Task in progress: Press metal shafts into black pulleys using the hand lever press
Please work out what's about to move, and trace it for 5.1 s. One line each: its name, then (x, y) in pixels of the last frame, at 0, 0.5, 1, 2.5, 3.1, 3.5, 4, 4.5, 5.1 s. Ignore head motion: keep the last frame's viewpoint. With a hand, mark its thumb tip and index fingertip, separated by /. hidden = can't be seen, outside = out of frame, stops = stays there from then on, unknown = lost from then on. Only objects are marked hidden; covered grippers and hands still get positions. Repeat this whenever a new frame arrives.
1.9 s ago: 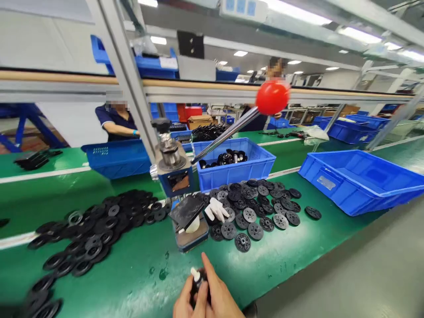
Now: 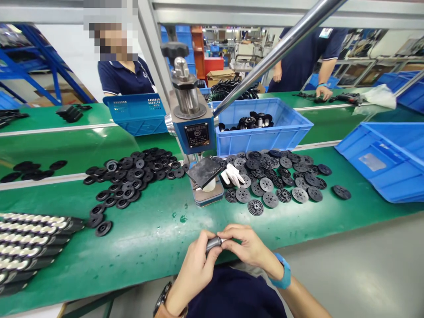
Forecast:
metal shaft with white plastic ends: (213, 243) (222, 238) (206, 237) (192, 207) stops
large black perforated pulley disc: (256, 207) (256, 207) (258, 208) (231, 220) (202, 221) (195, 224) stops
white work glove: (232, 175) (232, 175) (232, 175) (232, 175) (229, 173) (235, 181) (200, 222) (221, 225) (207, 240)
left hand: (218, 244)/(217, 246) (220, 236)/(221, 245) (206, 236)/(208, 239) (227, 228)/(226, 208) (195, 222)/(204, 208) (185, 215)/(204, 208) (191, 218)/(209, 213) (182, 220)/(203, 213) (189, 227)/(204, 213)
right hand: (221, 243)/(214, 239) (224, 241)/(219, 235) (249, 211)/(256, 202) (235, 221)/(237, 214) (227, 172)/(230, 170) (234, 177)/(234, 180) (204, 228)/(195, 226) (219, 220)/(213, 219) (203, 229)/(202, 234)

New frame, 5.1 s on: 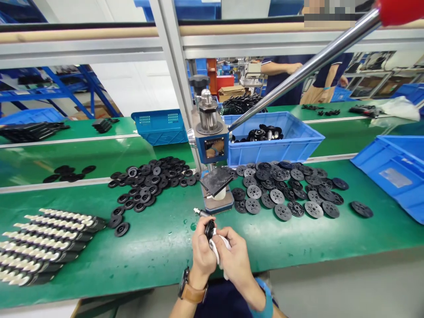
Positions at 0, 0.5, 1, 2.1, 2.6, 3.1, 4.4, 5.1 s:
large black perforated pulley disc: (210, 231) (216, 243) (220, 237) (220, 234) (219, 230) (222, 240) (241, 227) (244, 234)
white work glove: (218, 247) (227, 251) (237, 240) (223, 241) (221, 237) (224, 245) (275, 220) (275, 220)
left hand: (202, 233)/(215, 221) (228, 260)/(219, 230) (235, 250)/(218, 219) (214, 224)/(225, 229) (216, 222)/(220, 228) (216, 232)/(225, 232) (208, 213)/(202, 217) (205, 215)/(200, 211)
right hand: (214, 236)/(213, 242) (229, 243)/(222, 239) (234, 224)/(230, 223) (222, 240)/(219, 238) (216, 239)/(219, 240) (221, 243)/(220, 243) (234, 228)/(238, 215) (236, 233)/(239, 222)

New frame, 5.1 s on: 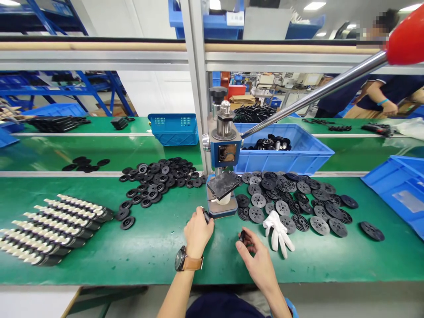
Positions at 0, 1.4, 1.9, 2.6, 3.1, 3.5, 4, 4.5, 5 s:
metal shaft with white plastic ends: (206, 216) (215, 245) (222, 253) (230, 251) (227, 246) (230, 254) (229, 256) (231, 269) (228, 270)
large black perforated pulley disc: (246, 241) (246, 248) (249, 254) (254, 255) (255, 247) (249, 245) (238, 253) (241, 268) (237, 271)
left hand: (208, 218)/(203, 213) (214, 247)/(215, 237) (222, 258)/(226, 245) (234, 254)/(234, 248) (228, 250)/(233, 246) (233, 258)/(235, 253) (232, 262)/(234, 255) (229, 277)/(233, 271) (228, 279)/(232, 275)
right hand: (238, 240)/(241, 228) (250, 240)/(237, 236) (235, 249)/(233, 243) (240, 248)/(237, 245) (270, 242)/(243, 234) (258, 251)/(238, 229) (245, 267)/(230, 235) (243, 302)/(231, 245) (243, 302)/(231, 244)

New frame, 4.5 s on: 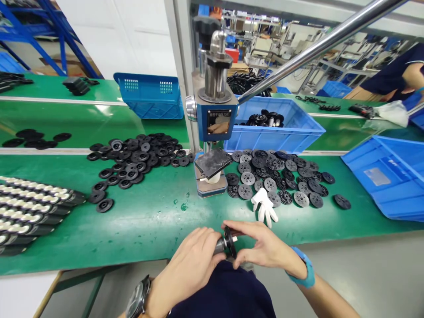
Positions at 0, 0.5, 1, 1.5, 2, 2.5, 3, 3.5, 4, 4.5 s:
metal shaft with white plastic ends: (220, 246) (216, 246) (204, 228) (163, 229) (153, 231) (189, 221) (205, 226) (209, 232) (209, 236) (207, 242)
large black perforated pulley disc: (229, 243) (226, 247) (215, 225) (163, 229) (153, 230) (189, 221) (205, 226) (206, 232) (206, 235) (205, 239)
small black pulley ring: hidden hidden hidden (177, 163) (172, 188) (211, 211) (223, 221) (212, 230) (213, 233) (213, 239)
left hand: (217, 251)/(221, 245) (217, 253)/(220, 249) (209, 231)/(212, 224) (168, 232)/(171, 227) (158, 234)/(162, 228) (194, 226)/(194, 222) (210, 230)/(208, 217) (210, 235)/(209, 221) (211, 238)/(210, 227) (211, 240)/(207, 234)
right hand: (231, 272)/(220, 223) (231, 274)/(220, 224) (210, 245)/(211, 211) (171, 182)/(171, 171) (171, 191)/(170, 187) (206, 222)/(205, 197) (216, 229)/(215, 206) (207, 235)/(209, 214) (207, 240)/(211, 220) (201, 251)/(211, 221)

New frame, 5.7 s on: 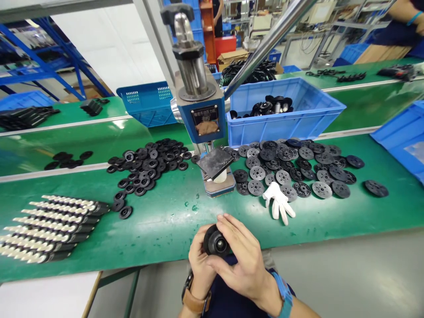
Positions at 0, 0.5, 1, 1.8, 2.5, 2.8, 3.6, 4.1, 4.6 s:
metal shaft with white plastic ends: (219, 245) (218, 240) (233, 242) (232, 241) (230, 244) (209, 228) (206, 150) (212, 149) (212, 148)
large black perforated pulley disc: (215, 241) (229, 233) (238, 237) (229, 240) (227, 243) (225, 230) (209, 156) (213, 157) (214, 156)
small black pulley ring: (220, 244) (233, 232) (243, 238) (233, 241) (231, 244) (234, 228) hidden hidden hidden
steel press lever with red knob: (266, 47) (266, 47) (266, 47) (266, 47) (266, 47) (266, 47) outside (313, 19) (324, 52)
left hand: (217, 244)/(217, 237) (228, 238)/(227, 234) (234, 242)/(238, 237) (233, 241)/(232, 234) (235, 248)/(232, 235) (216, 234)/(214, 222) (215, 150)/(215, 151) (220, 150)/(221, 151) (221, 150)/(220, 150)
right hand: (209, 256)/(215, 225) (249, 231)/(233, 204) (248, 220)/(222, 217) (234, 259)/(225, 210) (220, 278)/(217, 226) (229, 250)/(224, 212) unknown

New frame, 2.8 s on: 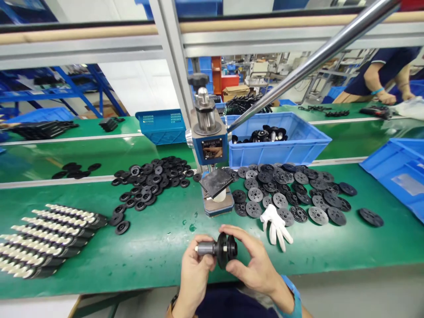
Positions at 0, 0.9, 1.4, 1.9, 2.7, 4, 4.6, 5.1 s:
metal shaft with white plastic ends: (207, 248) (209, 171) (216, 170) (217, 169) (213, 171) (212, 172) (206, 230) (213, 235)
large black perforated pulley disc: (223, 251) (211, 177) (215, 177) (217, 176) (215, 178) (214, 178) (204, 231) (222, 243)
small black pulley ring: (231, 249) hidden hidden hidden hidden hidden (207, 229) (228, 245)
steel press lever with red knob: (311, 66) (288, 90) (290, 100) (301, 113) (277, 151) (265, 168) (304, 78) (304, 78)
left hand: (213, 254)/(212, 243) (217, 171)/(217, 172) (221, 171)/(222, 172) (222, 171)/(222, 172) (223, 173)/(222, 171) (221, 174)/(221, 173) (193, 218)/(203, 213) (210, 228)/(213, 225)

